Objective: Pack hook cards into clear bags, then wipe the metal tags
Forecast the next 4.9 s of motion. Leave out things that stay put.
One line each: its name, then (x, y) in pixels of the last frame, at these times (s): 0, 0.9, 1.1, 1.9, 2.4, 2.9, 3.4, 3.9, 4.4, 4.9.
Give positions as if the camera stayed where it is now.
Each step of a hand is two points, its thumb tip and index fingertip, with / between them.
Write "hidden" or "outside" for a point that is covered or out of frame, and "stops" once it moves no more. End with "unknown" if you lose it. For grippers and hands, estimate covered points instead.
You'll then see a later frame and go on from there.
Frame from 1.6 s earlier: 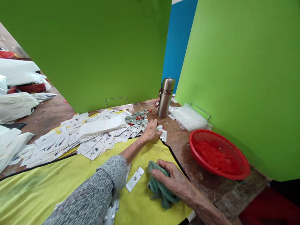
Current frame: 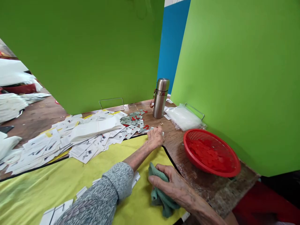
green wiping cloth: (161, 191) (151, 170) (157, 166) (157, 189) (147, 143) (149, 166) (152, 184) (152, 184) (141, 132) (150, 170)
silver metal tag: (143, 169) (131, 182) stops
silver metal tag: hidden (144, 145) (149, 151) (131, 191) stops
silver metal tag: hidden hidden hidden hidden (139, 145) (141, 155) (127, 201) stops
left hand: (163, 138)/(163, 132) (144, 144)/(143, 139) (149, 145)/(148, 144) (136, 133)/(136, 130) (140, 137)/(139, 137) (144, 149)/(140, 149) (133, 132)/(138, 130) (138, 124)/(140, 126) (141, 133)/(140, 135) (142, 145)/(139, 152)
right hand: (149, 178)/(157, 183) (152, 164)/(145, 162) (150, 154)/(149, 153) (144, 178)/(149, 180) (145, 138)/(141, 137) (138, 157)/(141, 157) (137, 173)/(146, 174) (139, 175)/(146, 176) (143, 138)/(138, 133) (134, 155)/(141, 161)

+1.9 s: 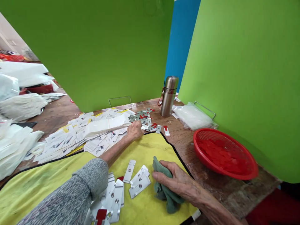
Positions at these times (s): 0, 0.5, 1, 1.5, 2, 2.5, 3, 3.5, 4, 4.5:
green wiping cloth: (165, 187) (155, 141) (157, 164) (161, 182) (161, 181) (149, 131) (159, 168) (161, 178) (161, 176) (149, 131)
silver metal tag: hidden (148, 143) (149, 152) (137, 196) stops
metal tag with red tab: hidden hidden hidden hidden hidden hidden (150, 153) (133, 169) stops
silver metal tag: hidden hidden hidden hidden hidden hidden hidden hidden (152, 124) (147, 135)
left hand: (143, 131)/(143, 129) (149, 135)/(148, 135) (153, 147)/(148, 147) (140, 131)/(145, 129) (145, 123)/(147, 125) (149, 131)/(149, 133) (151, 143)/(148, 150) (154, 127)/(155, 127) (156, 122)/(155, 122) (153, 129)/(149, 132)
right hand: (153, 176)/(158, 178) (154, 137)/(149, 135) (147, 154)/(149, 155) (147, 170)/(154, 171) (148, 172)/(155, 173) (151, 137)/(146, 131) (143, 152)/(149, 158) (146, 165)/(155, 170) (149, 167)/(155, 168) (150, 138)/(146, 131)

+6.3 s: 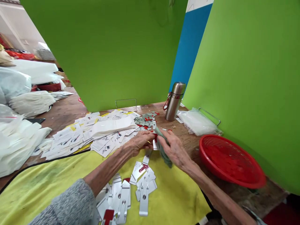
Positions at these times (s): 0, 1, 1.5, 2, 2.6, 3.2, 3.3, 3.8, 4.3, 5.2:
green wiping cloth: (163, 147) (167, 174) (166, 174) (153, 136) (161, 171) (169, 179) (169, 178) (170, 179) (153, 146) (171, 180)
metal tag with red tab: (155, 142) (137, 179) stops
metal tag with red tab: hidden hidden hidden hidden (154, 154) (144, 216) stops
metal tag with red tab: hidden hidden hidden hidden hidden hidden hidden (144, 130) (149, 146) (138, 193)
left hand: (159, 136)/(154, 138) (142, 133)/(144, 133) (145, 129)/(146, 131) (156, 135)/(154, 137) (154, 148)/(150, 151) (142, 137)/(143, 136) (141, 138)/(143, 136) (147, 126)/(145, 126) (152, 139)/(152, 141) (144, 138)/(146, 141)
right hand: (160, 138)/(155, 136) (154, 159)/(160, 164) (156, 159)/(160, 164) (154, 142)/(151, 135) (148, 156)/(153, 162) (157, 161)/(163, 169) (157, 161)/(163, 170) (158, 161)/(163, 168) (153, 153)/(150, 142) (156, 163)/(165, 170)

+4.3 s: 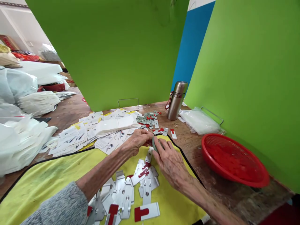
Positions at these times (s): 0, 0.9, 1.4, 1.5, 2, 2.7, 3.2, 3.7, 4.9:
green wiping cloth: (155, 144) (173, 177) (171, 176) (172, 175) (171, 170) (169, 151) (175, 171) (171, 176) (165, 157)
metal tag with red tab: (151, 144) (141, 191) stops
silver metal tag: hidden hidden hidden hidden (151, 130) (159, 144) (141, 176) stops
left hand: (154, 137)/(154, 139) (146, 137)/(148, 139) (148, 139)/(148, 136) (148, 140)/(148, 136) (152, 132)/(151, 131) (157, 139)/(155, 140) (149, 155)/(145, 159) (160, 132)/(162, 130) (160, 139)/(158, 141)
right hand: (156, 151)/(152, 140) (158, 161)/(167, 167) (159, 160)/(166, 168) (159, 160)/(166, 168) (163, 154)/(167, 157) (165, 142)/(161, 145) (161, 156)/(165, 163) (157, 164)/(164, 170) (160, 145)/(160, 145)

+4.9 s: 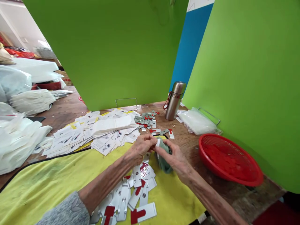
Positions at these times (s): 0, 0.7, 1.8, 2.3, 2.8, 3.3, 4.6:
green wiping cloth: (163, 157) (167, 179) (173, 155) (171, 177) (170, 177) (169, 177) (169, 172)
silver metal tag: (158, 145) (142, 169) (142, 169) (142, 169) (142, 169) (142, 169) hidden
silver metal tag: hidden hidden (163, 143) (145, 173) stops
metal tag with red tab: hidden hidden hidden hidden hidden (152, 128) (141, 167)
left hand: (158, 139)/(156, 141) (166, 130)/(166, 132) (162, 138)/(159, 139) (151, 149)/(148, 152) (154, 135)/(151, 134) (155, 129)/(153, 131) (148, 146)/(147, 149)
right hand: (158, 145)/(158, 145) (154, 164)/(161, 170) (168, 145)/(165, 146) (161, 161)/(165, 167) (161, 161)/(164, 168) (160, 163)/(163, 167) (158, 155)/(162, 163)

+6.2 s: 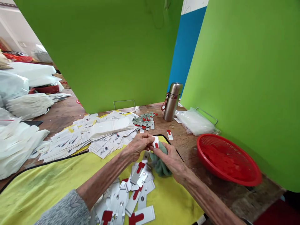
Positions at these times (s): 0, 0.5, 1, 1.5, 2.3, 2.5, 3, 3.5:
green wiping cloth: (159, 161) (167, 178) (166, 177) (160, 148) (170, 178) (170, 178) (171, 168) (162, 154)
metal tag with red tab: (156, 143) (144, 173) stops
metal tag with red tab: (170, 135) (170, 135) (168, 136) (157, 139) (140, 190) stops
metal tag with red tab: hidden hidden hidden hidden hidden hidden (145, 125) (151, 141)
left hand: (157, 139)/(154, 142) (167, 135)/(166, 133) (166, 131)/(167, 131) (158, 135)/(157, 137) (139, 129)/(142, 130) (141, 125)/(144, 126) (144, 120)/(146, 123) (150, 134)/(149, 137)
right hand: (151, 147)/(152, 150) (156, 162)/(162, 169) (162, 171)/(162, 171) (164, 153)/(157, 147) (156, 162)/(162, 170) (157, 163)/(163, 170) (160, 153)/(162, 153) (159, 151)/(155, 147)

